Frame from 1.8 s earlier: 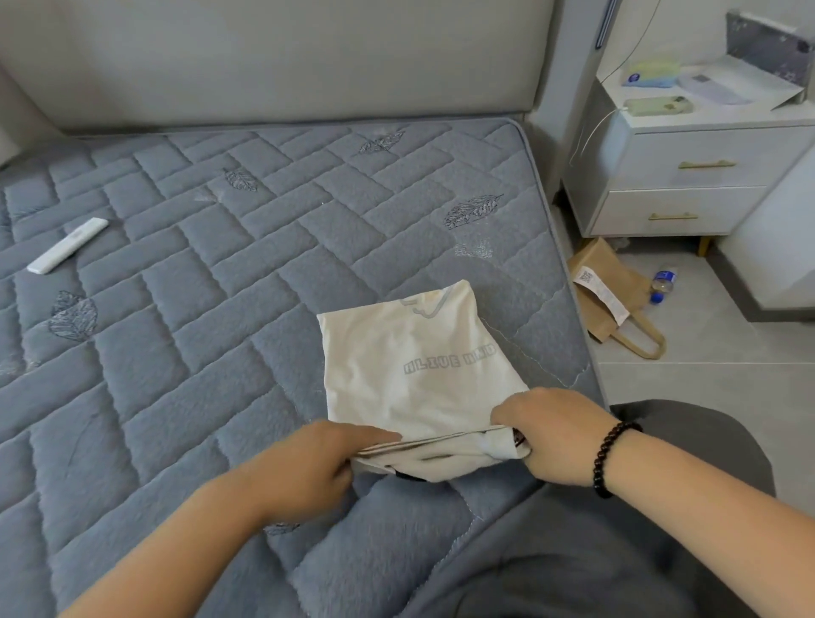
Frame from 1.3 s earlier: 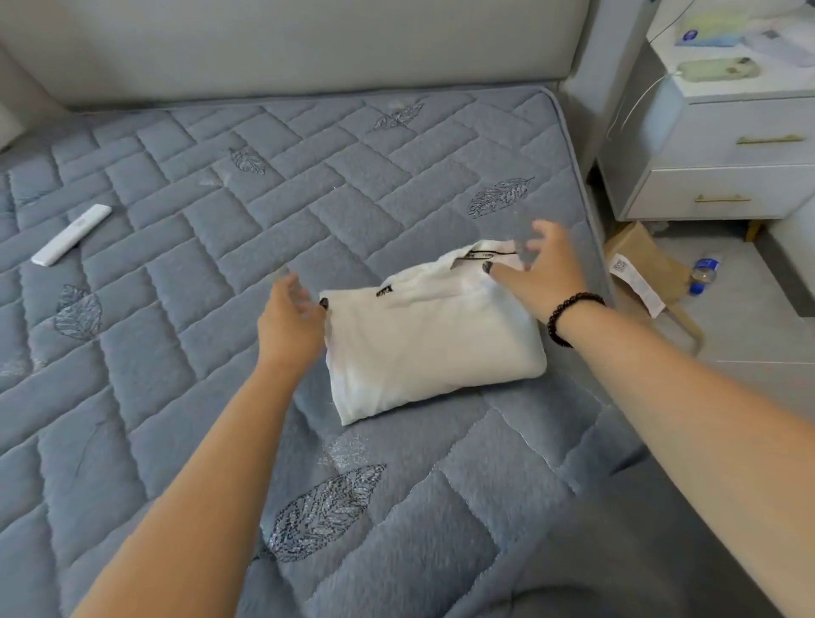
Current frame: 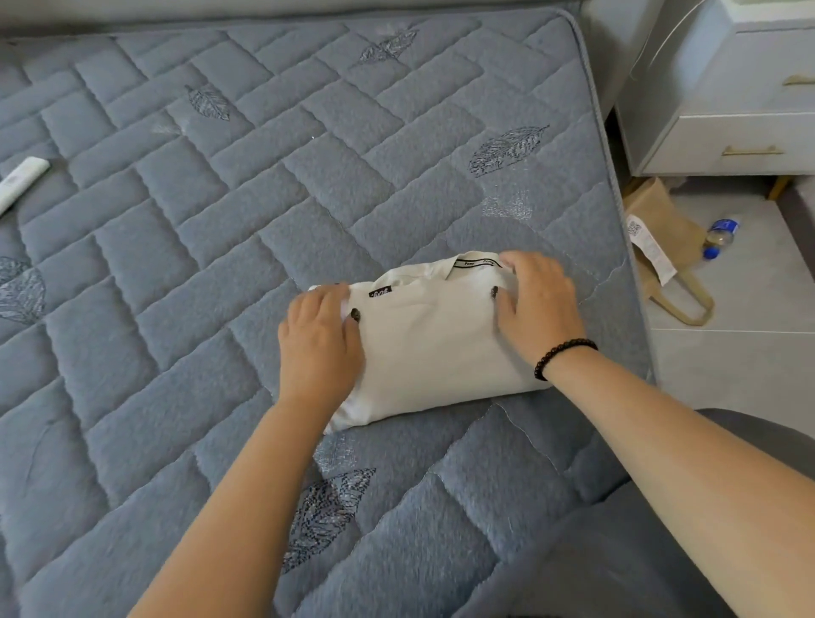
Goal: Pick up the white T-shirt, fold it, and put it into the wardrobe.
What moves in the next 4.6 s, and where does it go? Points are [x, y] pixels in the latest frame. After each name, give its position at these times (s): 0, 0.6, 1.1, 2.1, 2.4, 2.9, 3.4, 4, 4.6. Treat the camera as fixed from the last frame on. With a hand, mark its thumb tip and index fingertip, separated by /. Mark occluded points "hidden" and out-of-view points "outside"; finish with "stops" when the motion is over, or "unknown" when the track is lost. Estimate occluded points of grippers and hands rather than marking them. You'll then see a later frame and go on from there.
white T-shirt: [429, 342] [428, 336] [427, 336] [417, 320] [427, 320] [415, 316] [417, 323] [578, 378] outside
left hand: [346, 317]/[342, 288] [346, 273]/[346, 273] [356, 264]/[358, 238] [349, 275]/[334, 256] [410, 321]/[393, 285] [402, 322]/[377, 282] [386, 332]/[337, 331] [507, 357]/[508, 355] outside
right hand: [502, 287]/[501, 258] [487, 245]/[479, 247] [429, 298]/[432, 287] [442, 247]/[451, 248] [440, 239]/[471, 237] [428, 334]/[432, 292] [452, 320]/[501, 292] [693, 383]/[665, 357] outside

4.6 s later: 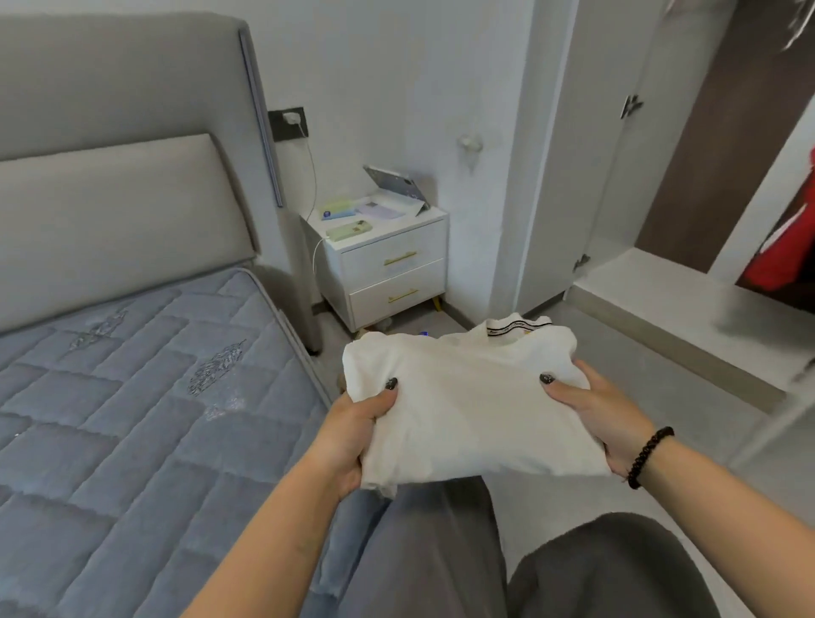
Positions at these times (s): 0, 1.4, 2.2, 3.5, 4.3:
white T-shirt: [469, 408] outside outside outside outside
left hand: [400, 389]/[393, 381] outside outside outside outside
right hand: [538, 379]/[538, 357] outside outside outside outside

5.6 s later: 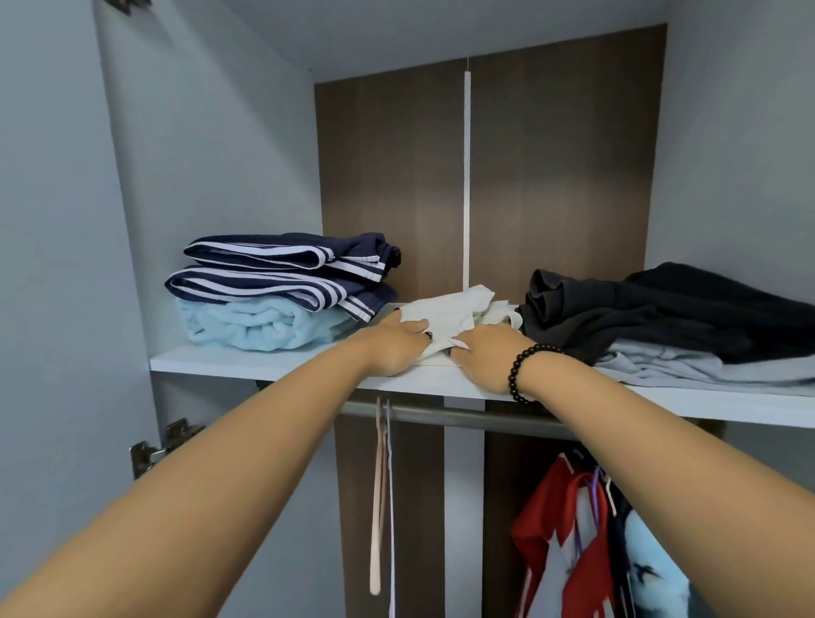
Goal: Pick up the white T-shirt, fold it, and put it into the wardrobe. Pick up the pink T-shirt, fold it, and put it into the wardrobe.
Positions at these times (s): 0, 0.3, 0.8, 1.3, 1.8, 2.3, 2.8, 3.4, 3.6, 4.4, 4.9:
left hand: [424, 333]/[427, 320] [418, 352]/[408, 328] [357, 520]/[350, 435] unknown
right hand: [457, 339]/[467, 360] [457, 356]/[459, 343] [496, 600]/[544, 511] unknown

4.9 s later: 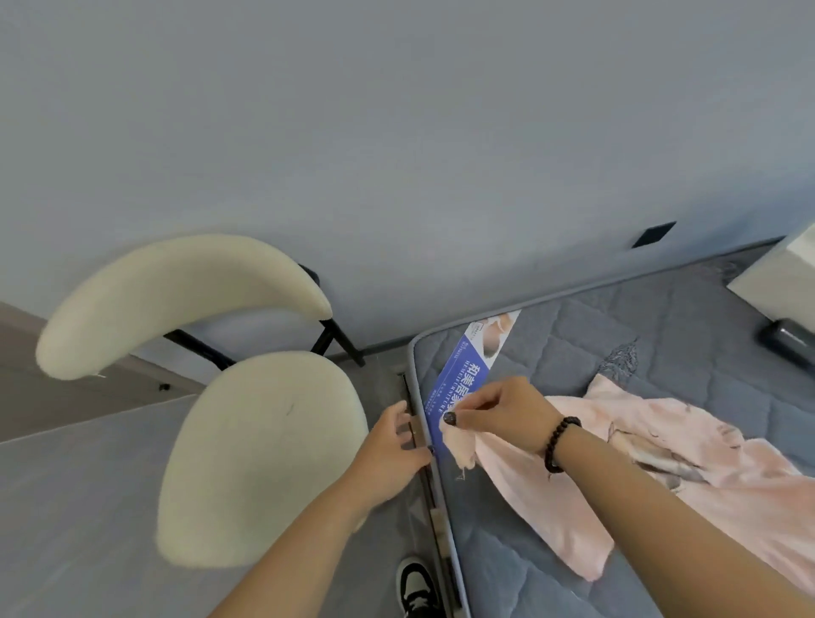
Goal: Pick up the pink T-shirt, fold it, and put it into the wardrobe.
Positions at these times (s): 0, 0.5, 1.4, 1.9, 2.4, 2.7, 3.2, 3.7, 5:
pink T-shirt: [675, 471] outside hidden hidden hidden hidden hidden hidden hidden
left hand: [433, 451]/[406, 397] [290, 538]/[272, 561] unknown
right hand: [448, 414]/[451, 421] outside unknown

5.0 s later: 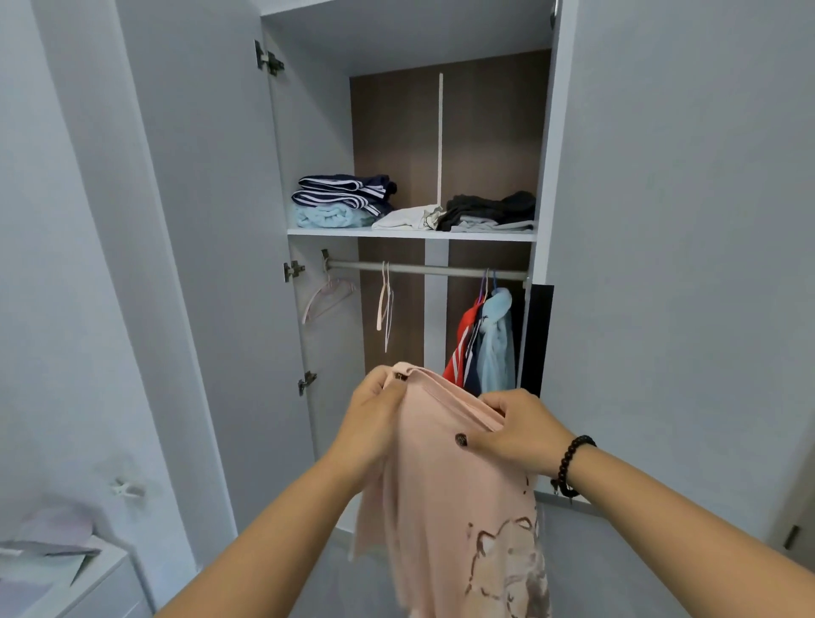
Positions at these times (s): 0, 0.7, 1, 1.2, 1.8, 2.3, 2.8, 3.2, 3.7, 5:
pink T-shirt: [452, 510] [396, 543] [372, 544] [375, 506] [377, 590] [385, 616] [396, 615] [400, 613] [388, 600] [448, 518]
left hand: [401, 380]/[413, 390] [326, 450]/[305, 466] [318, 421]/[309, 449] [340, 377]/[325, 402] [329, 431]/[327, 453] [307, 470]/[294, 491] [372, 479]/[376, 490] [404, 484]/[426, 487] [387, 487]/[428, 471] [362, 507]/[376, 510]
right hand: [453, 438]/[472, 434] [480, 445]/[499, 469] [463, 409]/[469, 431] [433, 387]/[444, 392] [465, 482]/[482, 494] [465, 498]/[488, 498] [436, 489]/[445, 499] [421, 492]/[422, 450] [403, 460]/[415, 459] [449, 365]/[473, 379]

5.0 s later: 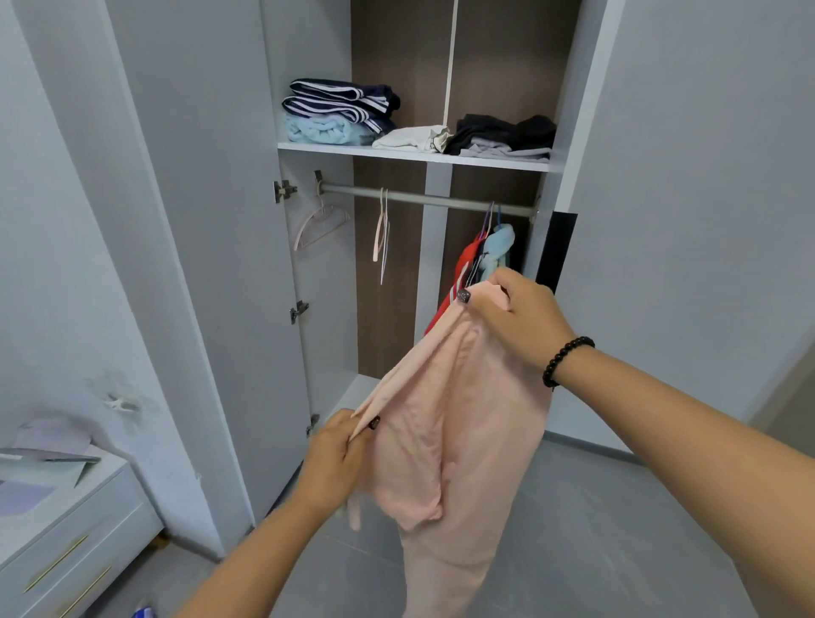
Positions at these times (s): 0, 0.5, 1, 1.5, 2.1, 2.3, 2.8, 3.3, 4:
pink T-shirt: [452, 440] [393, 465] [222, 537] outside hidden hidden outside outside outside
left hand: [363, 428]/[377, 431] [319, 431]/[314, 450] outside outside unknown
right hand: [464, 291]/[489, 307] [442, 302]/[459, 315] [232, 389]/[272, 372] outside unknown

